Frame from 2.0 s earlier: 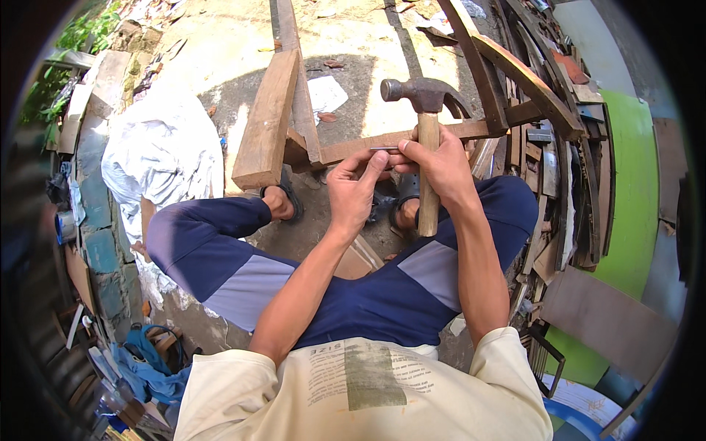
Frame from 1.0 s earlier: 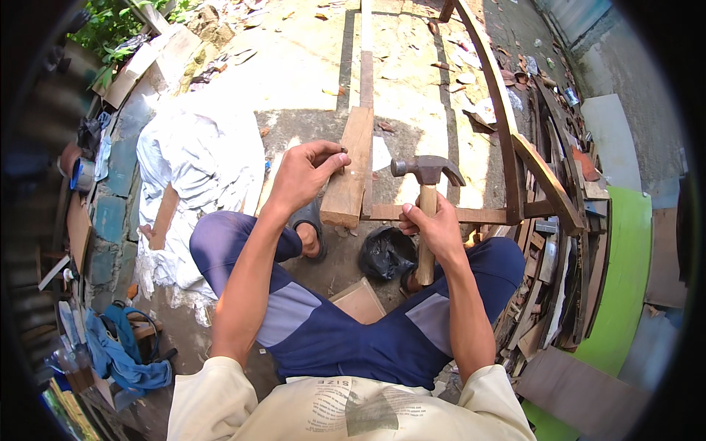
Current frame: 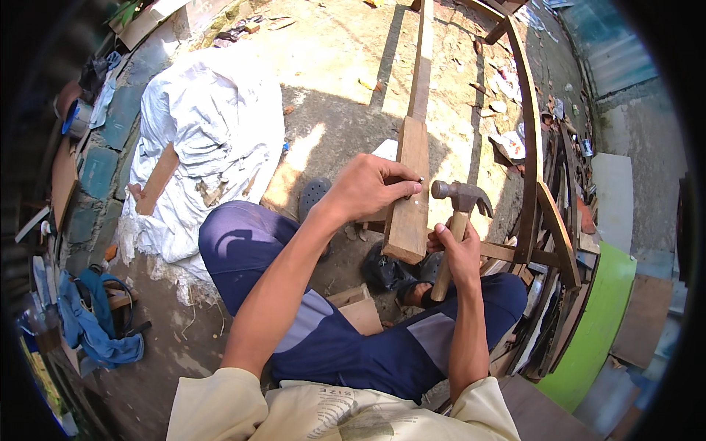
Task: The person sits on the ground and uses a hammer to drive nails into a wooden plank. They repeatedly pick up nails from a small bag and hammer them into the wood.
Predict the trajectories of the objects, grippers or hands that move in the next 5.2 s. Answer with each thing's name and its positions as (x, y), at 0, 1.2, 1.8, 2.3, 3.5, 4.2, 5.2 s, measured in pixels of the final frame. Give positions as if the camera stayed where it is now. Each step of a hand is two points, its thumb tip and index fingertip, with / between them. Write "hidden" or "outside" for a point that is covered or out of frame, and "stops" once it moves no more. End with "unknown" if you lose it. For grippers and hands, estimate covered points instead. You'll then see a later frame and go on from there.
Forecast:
claw hammer with wooden handle: (458, 224) (495, 199) (486, 190) (460, 201) (473, 199) (483, 199) (481, 201)
left hand: (416, 188)/(413, 181) (412, 190)/(412, 182) (409, 189)/(409, 180) (407, 188)/(409, 178) (404, 194)/(404, 187) stops
right hand: (439, 224)/(442, 224) (482, 216)/(489, 187) (468, 209)/(477, 182) (457, 221)/(466, 191) (466, 213)/(478, 182) (468, 216)/(482, 184) (465, 222)/(480, 184)

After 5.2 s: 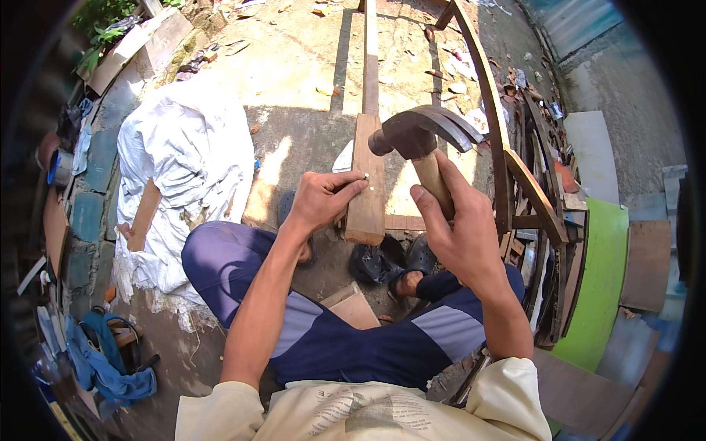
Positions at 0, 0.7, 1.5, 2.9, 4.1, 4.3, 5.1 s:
claw hammer with wooden handle: (428, 172) (442, 166) (403, 186) (420, 188) (405, 183) (453, 138) (429, 166)
left hand: (362, 185)/(361, 179) (361, 185)/(360, 177) (362, 187)/(361, 178) (351, 174)/(354, 166) (379, 147)/(391, 153) (376, 149)/(386, 155) (373, 148)/(384, 156)
right hand: (415, 194)/(425, 156) (421, 192)/(433, 156) (407, 210)/(414, 176) (411, 211)/(422, 180) (405, 200)/(415, 186) (432, 165)/(440, 151) (424, 189)/(433, 175)

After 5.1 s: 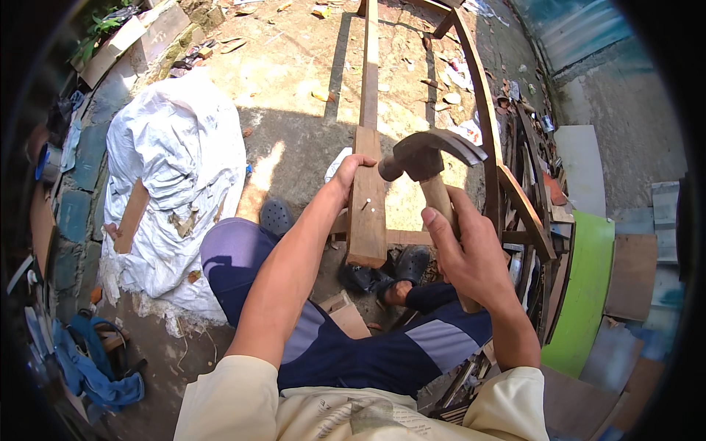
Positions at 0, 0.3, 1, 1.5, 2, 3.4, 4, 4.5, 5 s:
claw hammer with wooden handle: (436, 192) (409, 214) (429, 195) (404, 226) (472, 171) (430, 197) (414, 209) (409, 222) (462, 181)
right hand: (430, 216)/(438, 200) (401, 236)/(415, 216) (414, 221)/(426, 203) (407, 241)/(420, 225) (452, 195)/(457, 185) (428, 216)/(437, 214) (406, 229)/(422, 228) (409, 244)/(422, 236) (451, 198)/(449, 197)

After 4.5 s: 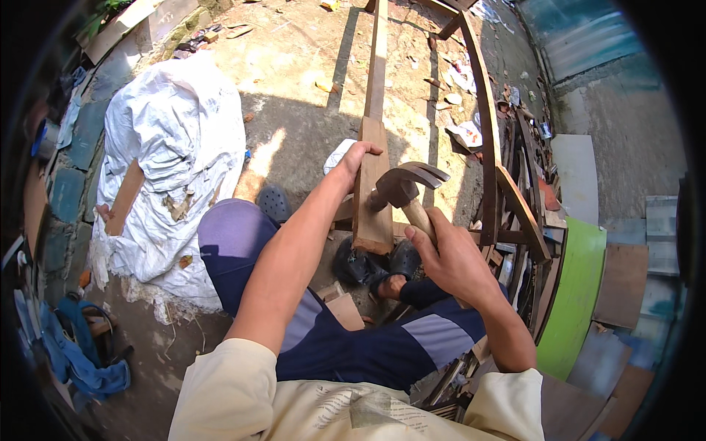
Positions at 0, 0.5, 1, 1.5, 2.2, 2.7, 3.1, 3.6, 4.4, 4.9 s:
claw hammer with wooden handle: (415, 213) (471, 174) (442, 194) (533, 174) (499, 190) (422, 198) (419, 215) (457, 184) (454, 195) (411, 215)
right hand: (413, 234)/(426, 228) (461, 189)/(457, 190) (428, 214)/(437, 209) (503, 175)/(489, 169) (444, 217)/(450, 200) (428, 228)/(435, 216) (429, 233)/(433, 226) (459, 226)/(461, 206) (440, 228)/(447, 220) (435, 243)/(444, 236)

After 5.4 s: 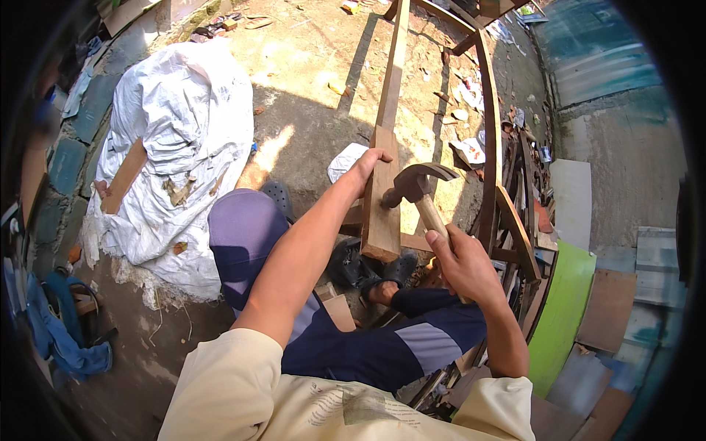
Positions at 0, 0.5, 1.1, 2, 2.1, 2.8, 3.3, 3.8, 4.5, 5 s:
claw hammer with wooden handle: (427, 208) (437, 194) (515, 182) (420, 219) (427, 208) (436, 222) (433, 237) (430, 239) (418, 232) (421, 196)
left hand: (391, 159)/(397, 166) (386, 157)/(393, 167) (388, 160)/(395, 168) (391, 161)/(397, 171) (387, 158)/(395, 167) (374, 139)/(387, 162) (357, 130)/(376, 166) (356, 129)/(376, 170) (366, 130)/(382, 155) (366, 133)/(374, 149)
right hand: (435, 236)/(445, 249) (446, 223)/(452, 241) (490, 211)/(476, 223) (442, 235)/(450, 247) (443, 232)/(452, 247) (429, 236)/(425, 257) (420, 245)/(414, 261) (416, 244)/(412, 260) (403, 239)/(401, 257) (419, 194)/(399, 203)

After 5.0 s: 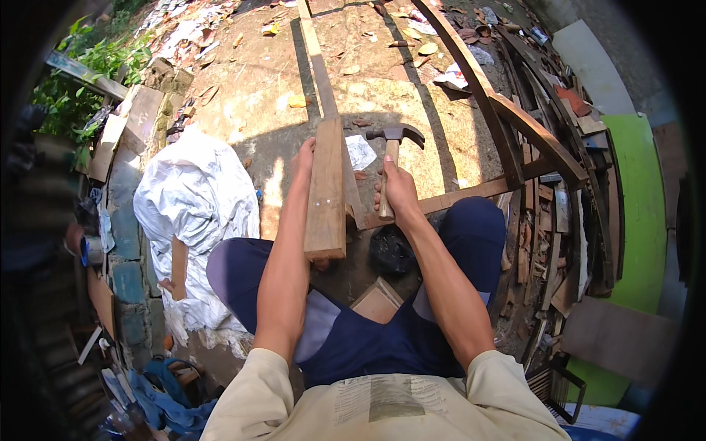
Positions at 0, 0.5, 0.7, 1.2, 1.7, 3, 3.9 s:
claw hammer with wooden handle: (392, 158) (366, 156) (387, 164) (412, 175) (400, 176) (369, 173) (377, 176)
left hand: (313, 134)/(335, 141) (312, 135)/(331, 136) (300, 133)/(312, 139) (265, 126)/(281, 130) (294, 131)/(297, 133) (313, 145)/(338, 156) (317, 139)/(345, 145)
right hand: (386, 158)/(377, 177) (365, 158)/(359, 176) (377, 164)/(372, 181) (395, 175)/(392, 191) (387, 179)/(386, 194) (338, 187)/(344, 179) (354, 181)/(356, 184)

